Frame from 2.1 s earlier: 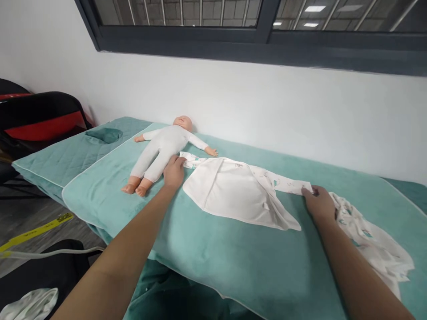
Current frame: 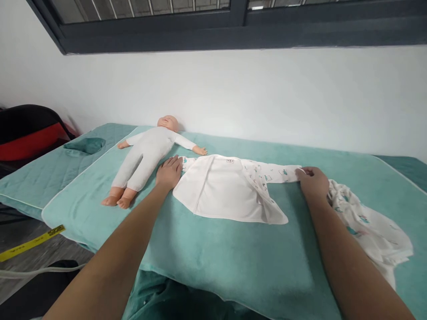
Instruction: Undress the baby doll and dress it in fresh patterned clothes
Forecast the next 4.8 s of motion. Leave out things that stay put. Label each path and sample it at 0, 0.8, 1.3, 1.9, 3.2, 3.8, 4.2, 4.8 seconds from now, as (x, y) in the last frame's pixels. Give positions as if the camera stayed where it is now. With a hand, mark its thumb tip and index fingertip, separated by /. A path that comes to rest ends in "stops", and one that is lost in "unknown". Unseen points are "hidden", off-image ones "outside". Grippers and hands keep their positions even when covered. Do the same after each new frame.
baby doll with white body: (152, 147) (152, 147) (152, 147) (152, 147) (153, 147) (158, 148) (155, 145) (239, 167)
left hand: (180, 166)/(183, 160) (181, 166)/(182, 161) (180, 166)/(182, 160) (187, 168)/(188, 160) (148, 150)/(140, 144) (140, 144)/(154, 150) (133, 145)/(145, 149) (225, 172)/(226, 160)
right hand: (298, 171)/(301, 172) (300, 172)/(299, 162) (268, 174)/(267, 167) (269, 173)/(269, 168) (209, 139)/(218, 140) (164, 128)/(170, 135) unknown

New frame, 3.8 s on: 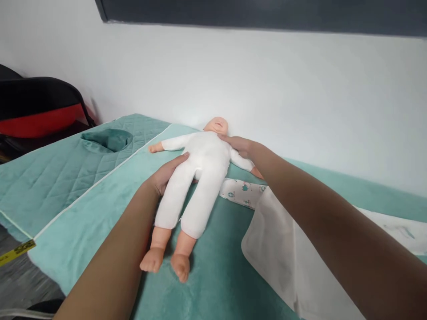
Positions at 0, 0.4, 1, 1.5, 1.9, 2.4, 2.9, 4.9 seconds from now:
baby doll with white body: (204, 160) (211, 160) (377, 240) (369, 243) (357, 248) (408, 273) (386, 265) (337, 249)
patterned baby shirt: (300, 244) (300, 244) (300, 244) (300, 244) (303, 259) (302, 253) (306, 261) (367, 268)
left hand: (193, 158)/(202, 166) (186, 159)/(197, 165) (412, 274)/(359, 223) (365, 242)/(341, 221) (314, 229)/(320, 218) (266, 209)/(262, 203) (264, 205)/(262, 206) (415, 296)/(384, 270)

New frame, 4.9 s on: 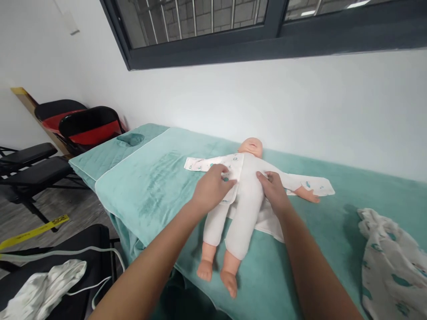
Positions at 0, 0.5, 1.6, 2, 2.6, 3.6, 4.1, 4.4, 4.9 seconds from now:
baby doll with white body: (246, 188) (247, 189) (243, 187) (244, 184) (236, 183) (228, 177) (232, 179) (241, 185) (237, 184)
patterned baby shirt: (234, 182) (234, 178) (230, 180) (229, 179) (259, 204) (268, 200) (272, 198) (275, 194) (246, 186)
left hand: (235, 183)/(231, 177) (240, 208)/(242, 208) (182, 167)/(184, 169) (194, 169)/(193, 170) (276, 169)/(290, 160) (254, 169)/(260, 167) (264, 168)/(267, 162) (268, 175)/(271, 169) (254, 168)/(247, 168)
right hand: (258, 174)/(263, 175) (258, 174)/(263, 176) (260, 174)/(263, 177) (259, 176)/(262, 174) (256, 185)/(253, 171) (305, 167)/(300, 173) (293, 167)/(288, 161) (281, 178)/(280, 160) (244, 195)/(238, 177)

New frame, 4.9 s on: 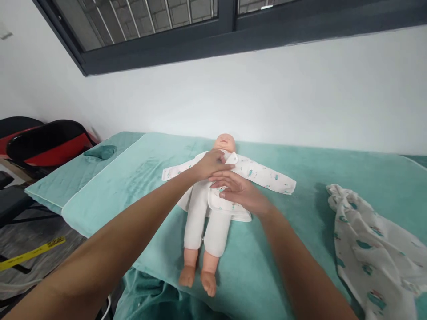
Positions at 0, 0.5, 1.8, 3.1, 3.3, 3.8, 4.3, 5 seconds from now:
baby doll with white body: (215, 185) (215, 185) (218, 192) (201, 196) stops
patterned baby shirt: (223, 185) (221, 182) (229, 195) (184, 234) stops
patterned baby pants: (374, 249) (374, 249) (374, 249) outside (311, 237) (142, 226) hidden hidden
left hand: (231, 165)/(224, 165) (203, 161)/(204, 159) (207, 188)/(207, 187) (196, 190)/(198, 192) (205, 195)/(207, 195) (176, 190)/(177, 188) (104, 106)/(114, 125) (115, 187)/(133, 176)
right hand: (220, 196)/(213, 178) (239, 172)/(237, 169) (240, 184)/(240, 190) (357, 233)/(356, 226) (308, 195)/(307, 199) (212, 149)/(219, 153) (34, 193)/(119, 188) (102, 231)/(141, 203)

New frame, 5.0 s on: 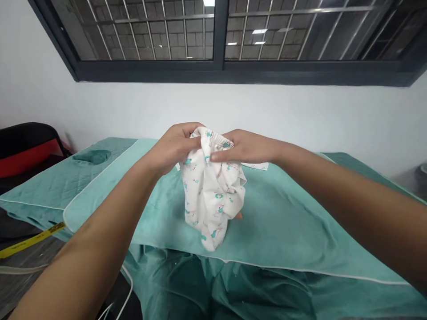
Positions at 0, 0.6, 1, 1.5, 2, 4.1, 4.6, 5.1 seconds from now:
patterned baby pants: (211, 185) (218, 185) (226, 181) (232, 193) (229, 226) (241, 211) (233, 198) (236, 200)
left hand: (212, 146)/(210, 145) (217, 138)/(218, 144) (221, 152)/(224, 151) (232, 186)/(234, 175) (238, 212)/(239, 212) (245, 208)/(248, 188) (232, 179)/(237, 172) (242, 180)/(241, 181)
right hand: (215, 160)/(218, 156) (224, 180)/(217, 178) (231, 149)/(224, 157) (241, 158)/(229, 160) (244, 213)/(239, 215) unknown

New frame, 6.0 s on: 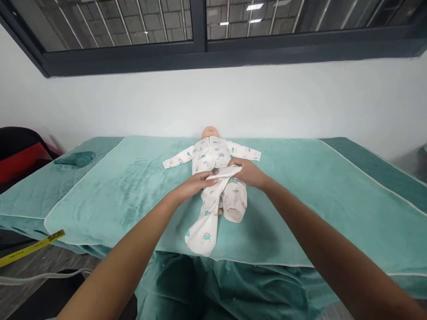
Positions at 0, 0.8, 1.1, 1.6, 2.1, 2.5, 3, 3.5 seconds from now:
patterned baby pants: (218, 204) (213, 203) (209, 202) (212, 200) (211, 199) (208, 203) (208, 206) (205, 221)
left hand: (219, 182)/(215, 185) (214, 181)/(216, 178) (210, 164)/(212, 168) (212, 191)/(213, 187) (203, 187)/(206, 187) (196, 186)/(200, 182) (196, 186)/(198, 184) (197, 218)/(194, 209)
right hand: (226, 176)/(229, 175) (218, 172)/(222, 168) (208, 185)/(208, 180) (210, 178)/(206, 176) (208, 183)/(205, 179) (209, 187)/(206, 182) (201, 198)/(201, 196) (204, 204)/(204, 205)

